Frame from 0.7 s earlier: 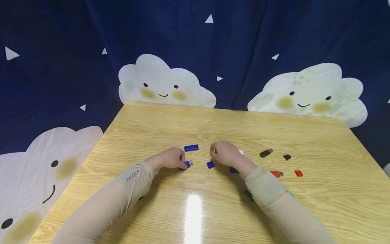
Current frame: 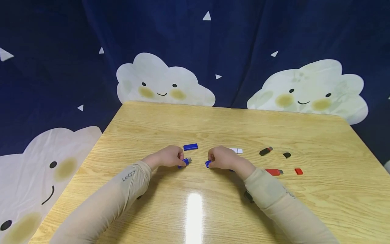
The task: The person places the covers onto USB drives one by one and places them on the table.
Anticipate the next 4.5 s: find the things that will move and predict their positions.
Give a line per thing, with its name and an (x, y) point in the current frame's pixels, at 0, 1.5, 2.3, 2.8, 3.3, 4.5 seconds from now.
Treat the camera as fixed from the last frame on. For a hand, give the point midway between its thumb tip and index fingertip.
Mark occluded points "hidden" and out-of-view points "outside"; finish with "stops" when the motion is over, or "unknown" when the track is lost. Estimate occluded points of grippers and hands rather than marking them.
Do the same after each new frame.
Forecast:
blue USB drive: (185, 162) (218, 160) (221, 162) (222, 163) (223, 159) (221, 162)
blue USB cap: (208, 163) (237, 162) (232, 162) (230, 163) (230, 159) (227, 162)
left hand: (185, 163) (220, 160) (222, 162) (223, 162) (223, 159) (221, 161)
right hand: (212, 165) (239, 163) (234, 162) (232, 163) (232, 159) (229, 162)

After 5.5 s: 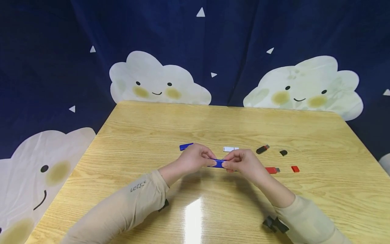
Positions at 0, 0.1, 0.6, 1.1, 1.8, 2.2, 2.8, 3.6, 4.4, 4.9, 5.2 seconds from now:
blue USB drive: (217, 163) (217, 164) (213, 162) (206, 163) (194, 163) (189, 164) (185, 164) (186, 165) (189, 165) stops
blue USB cap: (223, 163) (223, 164) (221, 162) (214, 163) (201, 162) (196, 163) stops
left hand: (218, 163) (218, 163) (214, 164) (205, 165) (192, 165) (187, 166) (184, 166) (183, 167) (188, 161) (194, 157) (214, 153)
right hand: (225, 163) (225, 163) (224, 160) (215, 164) (203, 163) (198, 164) (196, 165) (198, 163) (277, 147) (284, 153) (285, 155)

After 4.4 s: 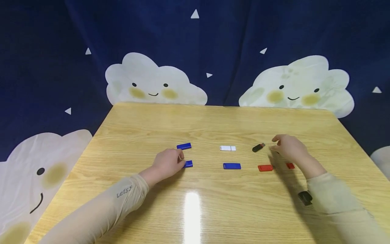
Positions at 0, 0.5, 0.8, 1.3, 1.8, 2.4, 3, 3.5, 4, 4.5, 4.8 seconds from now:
black USB drive: (258, 147) (258, 147) (258, 147) (258, 147) (264, 147) (260, 146) (245, 148) (239, 153) stops
black USB cap: (277, 151) (277, 151) (278, 152) hidden hidden hidden (269, 153) (257, 155) (253, 153) (250, 155) (248, 156)
left hand: (185, 160) (191, 157) (211, 152) (248, 148) (260, 149) (256, 150) (244, 150) (239, 156) stops
right hand: (271, 145) (279, 151) (280, 152) (287, 152) (290, 153) (287, 154) (269, 153) (259, 154) (256, 153) (252, 154) (250, 155)

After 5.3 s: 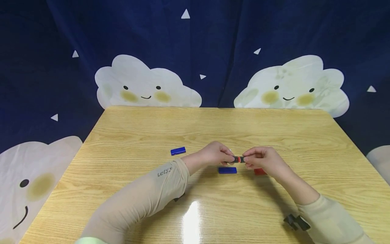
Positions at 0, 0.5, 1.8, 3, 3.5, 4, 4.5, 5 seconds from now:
black USB drive: (236, 159) (235, 160) (255, 147) (265, 151) (263, 151) stops
black USB cap: (243, 159) (242, 159) (265, 147) (271, 151) stops
left hand: (236, 160) (236, 160) (252, 150) (258, 150) (257, 150) (257, 157) (265, 172) (259, 172)
right hand: (245, 158) (243, 158) (265, 149) (273, 151) (273, 152) (272, 151) (283, 153) (288, 167)

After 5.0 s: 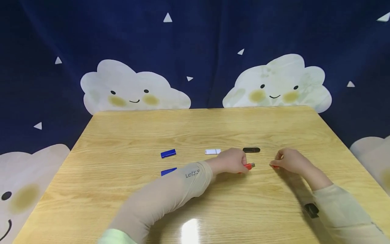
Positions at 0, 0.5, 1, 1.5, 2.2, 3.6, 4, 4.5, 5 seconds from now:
red USB drive: (248, 166) (228, 169) (219, 168) (220, 168) (219, 170) (222, 169) (223, 170) (234, 167) (251, 167)
red USB cap: (275, 166) (270, 167) (245, 165) (231, 167) (229, 169) (228, 169) (229, 169) (242, 167) (260, 167)
left hand: (247, 170) (228, 173) (219, 171) (219, 171) (218, 173) (222, 172) (224, 172) (227, 170) (246, 171)
right hand: (275, 163) (271, 166) (245, 166) (232, 167) (229, 170) (228, 170) (229, 169) (242, 168) (260, 169)

